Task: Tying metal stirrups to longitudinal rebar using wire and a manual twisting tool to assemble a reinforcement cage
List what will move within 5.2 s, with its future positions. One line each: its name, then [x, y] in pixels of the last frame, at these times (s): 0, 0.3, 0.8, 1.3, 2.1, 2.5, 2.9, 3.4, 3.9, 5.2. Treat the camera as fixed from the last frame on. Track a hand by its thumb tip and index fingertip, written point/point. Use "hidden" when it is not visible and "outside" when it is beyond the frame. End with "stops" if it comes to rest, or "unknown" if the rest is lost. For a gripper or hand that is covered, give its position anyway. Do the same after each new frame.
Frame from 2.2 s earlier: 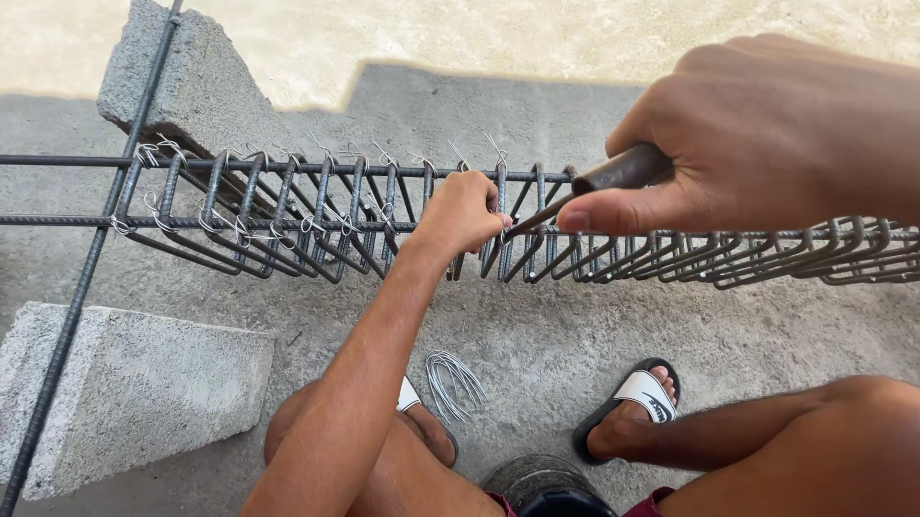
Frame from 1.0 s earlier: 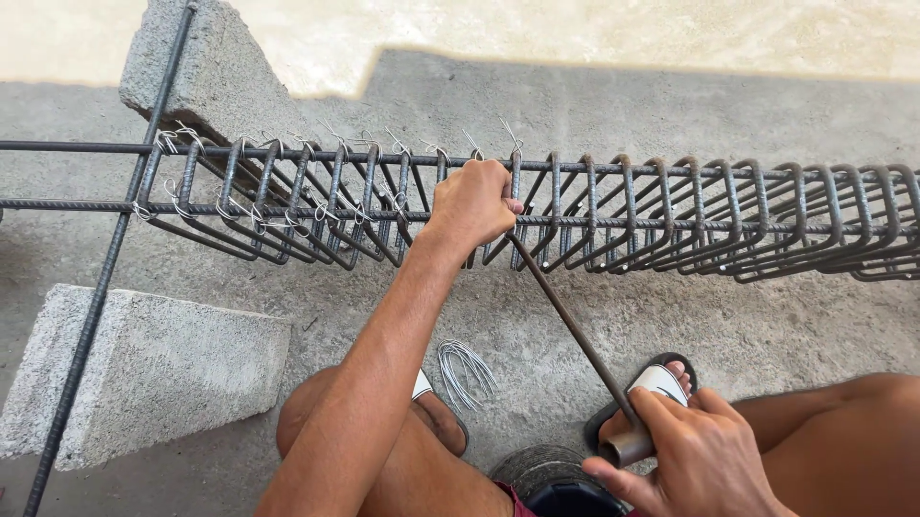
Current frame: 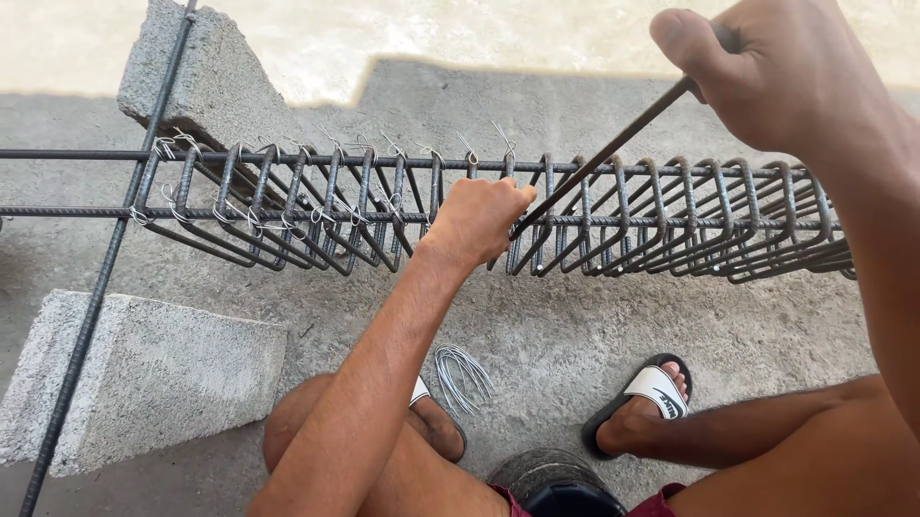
T-handled metal twisting hook: [622, 139] [613, 135] [632, 139] [568, 214] [618, 302] [608, 303] [633, 275] [549, 281] [660, 267] [622, 236]
left hand: [491, 223]/[502, 215] [504, 230]/[499, 213] [498, 220]/[498, 214] [493, 226]/[499, 231] [501, 230]/[504, 230] [492, 228]/[498, 235] [500, 230]/[504, 233] [489, 232]/[500, 240] [509, 230]/[513, 236] [500, 233]/[501, 238]
right hand: [666, 18]/[735, 109] [631, 20]/[717, 109] [672, 24]/[743, 117] [574, 297]/[638, 224] [653, 408]/[702, 361] [663, 399]/[662, 305] [677, 337]/[656, 251] [513, 466]/[661, 368] [773, 301]/[721, 317] [695, 282]/[669, 237]

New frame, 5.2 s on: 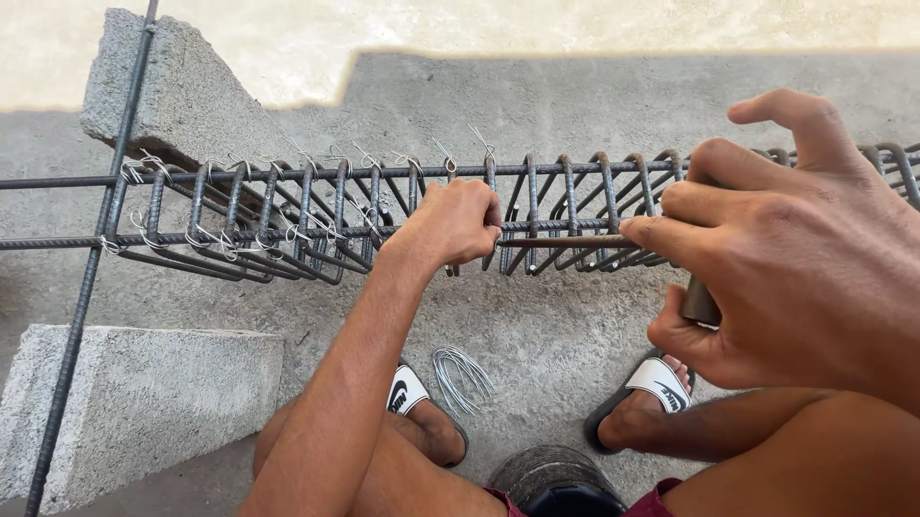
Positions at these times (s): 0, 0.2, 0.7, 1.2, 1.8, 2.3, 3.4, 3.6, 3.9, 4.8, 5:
T-handled metal twisting hook: [604, 241] [602, 244] [586, 262] [552, 239] [510, 247] [483, 268] [570, 275] [585, 276] [633, 167] [609, 183] [617, 176]
right hand: [683, 290]/[654, 240] [696, 282]/[659, 235] [624, 396]/[623, 244] [683, 228]/[641, 211] [647, 218]/[618, 201] [548, 299]/[604, 266] unknown

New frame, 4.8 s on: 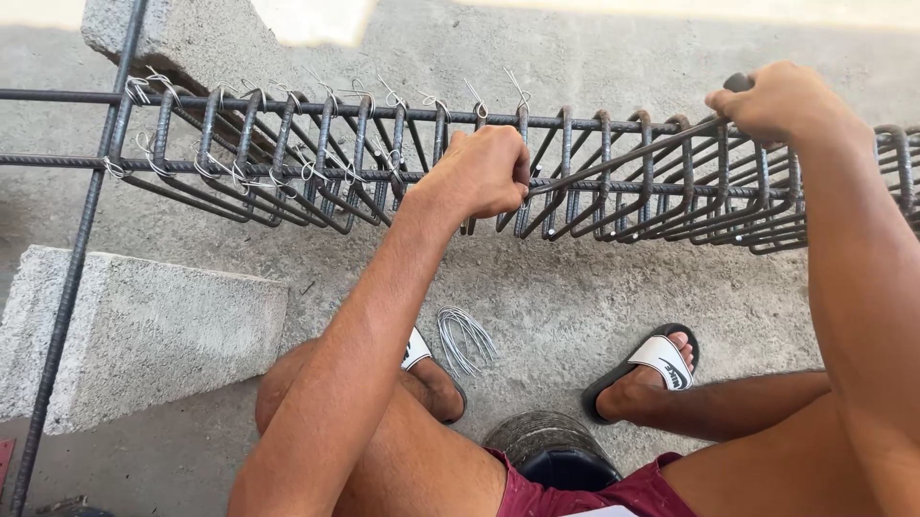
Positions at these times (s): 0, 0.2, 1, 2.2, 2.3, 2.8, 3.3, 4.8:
T-handled metal twisting hook: [640, 151] [650, 143] [600, 321] [538, 333] [538, 333] [541, 316] [552, 329] [595, 157]
left hand: [505, 192]/[516, 199] [512, 194]/[518, 199] [528, 183]/[516, 186] [537, 203]/[521, 184] [536, 198]/[525, 190] [529, 186]/[508, 181] [515, 148]/[499, 143] [501, 203]/[508, 123]
right hand: [716, 93]/[742, 123] [732, 66]/[746, 83] [612, 331]/[617, 314] [468, 361]/[474, 352] [469, 361]/[474, 355] [524, 353]/[536, 345] [547, 366]/[559, 371] [533, 238]/[545, 192]

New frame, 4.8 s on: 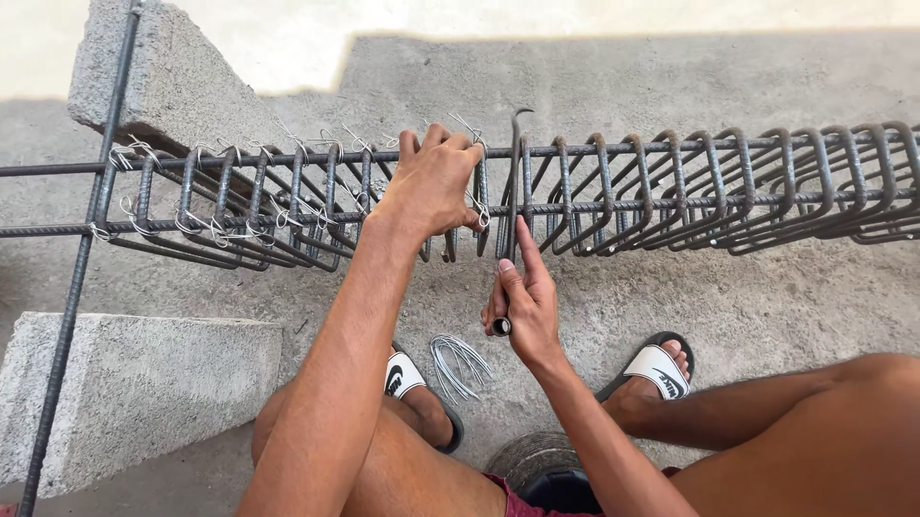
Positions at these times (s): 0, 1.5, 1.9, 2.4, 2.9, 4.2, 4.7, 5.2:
T-handled metal twisting hook: [513, 215] [524, 359] [516, 361] [498, 359] [485, 304] [545, 360] [535, 381] [537, 372]
left hand: [477, 230]/[478, 153] [412, 251]/[414, 228] [366, 320]/[368, 297] [428, 286]/[426, 302] [477, 240]/[479, 252] [423, 330]/[407, 305] [449, 365]/[449, 363] [507, 338]/[499, 334]
right hand: [508, 265]/[516, 219] [537, 371]/[548, 377] [527, 366]/[534, 380] [517, 341]/[522, 373] [495, 306]/[493, 333] [551, 369]/[555, 377] [553, 400]/[557, 401] [511, 384]/[533, 325]

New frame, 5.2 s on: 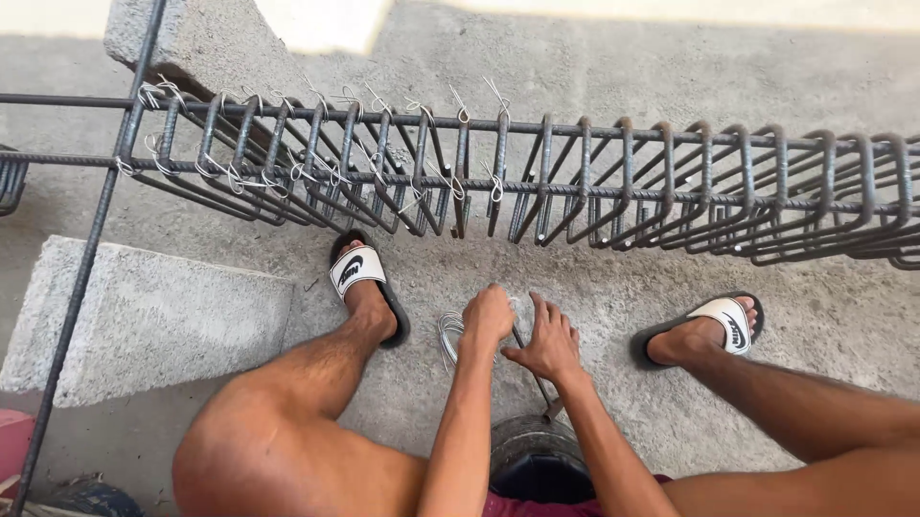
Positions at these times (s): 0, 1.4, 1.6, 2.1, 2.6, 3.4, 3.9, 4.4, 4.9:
U-shaped silver tie wire: [506, 294] [637, 163] [616, 137] [619, 113] [620, 125] [662, 100] [738, 92] [745, 78] [701, 89]
left hand: [510, 310]/[502, 306] [645, 114]/[645, 142] [607, 93]/[609, 129] [604, 50]/[601, 94] [611, 54]/[619, 85] [694, 39]/[688, 71] [770, 11]/[777, 39] [765, 7]/[782, 31] [678, 19]/[708, 20]
right hand: [509, 352]/[536, 298] [621, 204]/[613, 197] [611, 187]/[598, 198] [625, 149]/[617, 174] [623, 149]/[614, 169] [642, 138]/[631, 157] [718, 107]/[711, 131] [720, 105]/[718, 125] [664, 140]/[669, 173]

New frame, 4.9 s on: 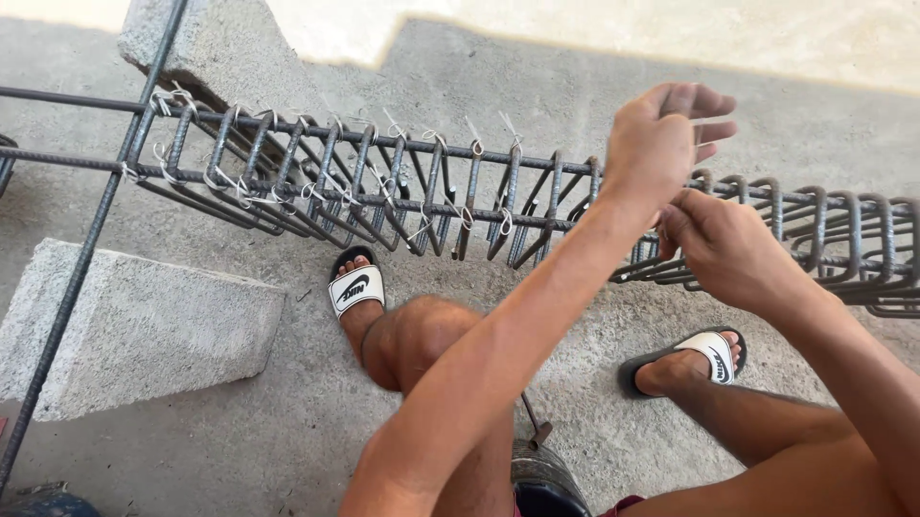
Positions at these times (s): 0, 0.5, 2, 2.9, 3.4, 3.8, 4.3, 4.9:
U-shaped silver tie wire: [705, 174] [661, 180] [581, 183] [607, 200] [598, 204] [596, 213] [599, 210] [602, 208]
left hand: [686, 101]/[716, 104] [636, 112]/[665, 141] [550, 102]/[607, 139] [601, 130]/[624, 152] [585, 125]/[628, 162] [586, 138]/[597, 180] [594, 134]/[615, 174] [596, 138]/[605, 170]
right hand: [664, 217]/[667, 250] [618, 236]/[606, 264] [597, 251]/[598, 290] [618, 272]/[610, 311] [608, 274]/[606, 315] [600, 280]/[597, 324] [601, 281]/[600, 326] [609, 273]/[587, 303]

